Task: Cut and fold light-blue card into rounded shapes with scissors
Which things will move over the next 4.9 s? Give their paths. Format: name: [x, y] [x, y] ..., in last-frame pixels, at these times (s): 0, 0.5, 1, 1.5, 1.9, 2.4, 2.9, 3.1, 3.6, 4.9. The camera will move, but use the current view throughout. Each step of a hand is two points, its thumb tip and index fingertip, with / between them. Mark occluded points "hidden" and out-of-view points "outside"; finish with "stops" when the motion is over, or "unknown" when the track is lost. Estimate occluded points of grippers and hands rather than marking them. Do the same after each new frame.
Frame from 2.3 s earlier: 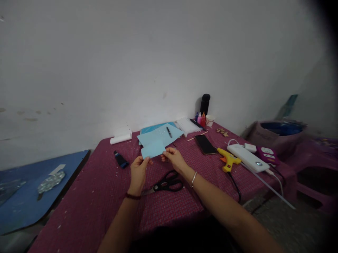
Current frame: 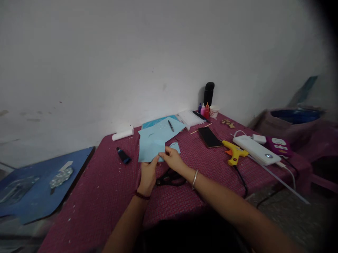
large light-blue card piece with curved cutout: [151, 150] [154, 146] [154, 145] [145, 141] [141, 146] [151, 152] [154, 152] [155, 153] [156, 152] [160, 149]
small rounded light-blue card template: [175, 148] [175, 148] [175, 148] [175, 148] [172, 150] [171, 143] [159, 154] [159, 158] stops
left hand: [159, 156]/[157, 152] [150, 154]/[155, 163] [152, 152]/[154, 159] [151, 153]/[153, 159] [145, 153]/[146, 158] [154, 160]/[152, 158] [161, 161]/[161, 154] [160, 162]/[162, 155] [161, 162]/[161, 155] [163, 163]/[163, 157]
right hand: [160, 153]/[162, 156] [159, 152]/[160, 153] [160, 152]/[161, 152] [178, 135]/[175, 140] [176, 151]/[179, 149] [173, 144]/[174, 142] [162, 156]/[163, 150] [163, 157]/[164, 155] [164, 159]/[163, 156] [166, 158]/[167, 157]

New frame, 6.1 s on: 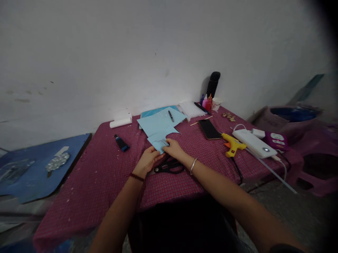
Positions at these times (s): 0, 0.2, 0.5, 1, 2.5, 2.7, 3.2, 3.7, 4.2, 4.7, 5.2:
large light-blue card piece with curved cutout: [160, 138] [159, 138] [160, 137] [160, 137] [157, 138] [151, 140] [152, 135] [157, 134] stops
small rounded light-blue card template: [161, 146] [161, 146] [160, 146] [160, 146] [158, 145] [152, 143] [155, 142] [159, 141] [159, 140] [159, 139] [158, 142]
left hand: [163, 153]/[162, 147] [162, 153]/[162, 147] [163, 152]/[162, 147] [162, 151]/[162, 147] [159, 148]/[158, 146] [153, 147]/[151, 146] [156, 146]/[155, 143] [157, 144]/[156, 148] [163, 146]/[162, 153] [163, 145]/[162, 152] [157, 144]/[154, 148]
right hand: [164, 148]/[164, 147] [164, 148]/[164, 147] [162, 150]/[163, 147] [162, 149]/[163, 147] [163, 145]/[165, 143] [164, 140]/[164, 145] [160, 142]/[160, 141] [164, 139]/[167, 141] stops

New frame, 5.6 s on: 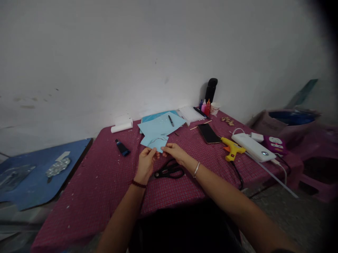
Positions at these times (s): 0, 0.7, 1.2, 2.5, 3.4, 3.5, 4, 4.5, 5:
large light-blue card piece with curved cutout: [153, 141] [152, 138] [152, 135] [135, 137] [133, 151] [142, 157] [150, 162] [153, 161] [154, 162]
small rounded light-blue card template: [157, 145] [156, 144] [157, 144] [140, 147] [140, 166] [148, 172] [157, 177] [159, 176] [160, 177]
black-handled scissors: [167, 171] [167, 171] [167, 171] [163, 171] [187, 189] [188, 200] [192, 199] [191, 194] [191, 193]
left hand: [158, 149]/[155, 152] [154, 147]/[154, 150] [154, 147]/[154, 152] [143, 145]/[142, 143] [141, 162]/[137, 154] [149, 167]/[145, 161] [160, 171]/[160, 171] [163, 169]/[163, 167] [164, 170]/[163, 170]
right hand: [161, 148]/[163, 151] [159, 147]/[161, 153] [158, 149]/[160, 154] [174, 173]/[169, 169] [212, 228]/[183, 178] [215, 235]/[182, 186] [201, 217]/[182, 184] [197, 213]/[183, 182] [195, 207]/[184, 184]

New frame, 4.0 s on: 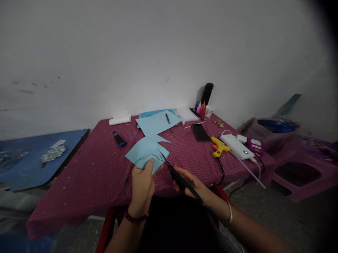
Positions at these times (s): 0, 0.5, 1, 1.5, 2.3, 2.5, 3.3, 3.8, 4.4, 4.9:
large light-blue card piece with curved cutout: [146, 150] [149, 149] [150, 149] [150, 150] [151, 150] [153, 151] [163, 155] [165, 154] [164, 155] [168, 159]
small rounded light-blue card template: [151, 162] [153, 162] [154, 162] [154, 164] [153, 164] [153, 165] [161, 171] [162, 170] [162, 172] [163, 177]
left hand: [154, 157]/[154, 158] [157, 156]/[157, 155] [158, 157]/[157, 158] [157, 159]/[156, 158] [157, 161]/[156, 160] [157, 162]/[157, 163] [166, 168]/[167, 169] [167, 168]/[167, 168] [166, 169]/[167, 169] [166, 175]/[168, 176]

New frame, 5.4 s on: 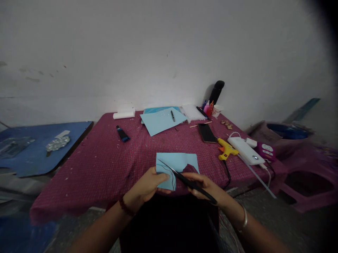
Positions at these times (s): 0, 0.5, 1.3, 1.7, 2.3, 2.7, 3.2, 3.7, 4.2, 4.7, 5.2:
large light-blue card piece with curved cutout: [176, 161] [176, 164] [174, 166] [174, 166] [163, 161] stops
small rounded light-blue card template: [167, 179] [166, 181] [167, 187] [167, 186] [165, 184] [157, 153] [154, 138] [155, 132] [158, 137] stops
black-handled scissors: [185, 181] [186, 182] [189, 185] [188, 185] [185, 171] [182, 148] [188, 145] stops
left hand: [171, 177]/[173, 178] [169, 181]/[170, 182] [171, 188]/[172, 190] [170, 187]/[172, 188] [168, 185]/[167, 189] [161, 153]/[164, 155] [157, 135]/[156, 135] [152, 137]/[152, 134] [155, 140]/[152, 142] [155, 140]/[153, 140] [151, 136]/[151, 137]
right hand: [191, 194]/[180, 175] [192, 194]/[181, 178] [191, 197]/[178, 177] [191, 194]/[178, 178] [189, 183]/[181, 166] [188, 154]/[182, 145] [166, 143]/[166, 138] [160, 134]/[164, 138] [161, 137]/[165, 140] [160, 139]/[161, 140] [165, 141]/[161, 139]

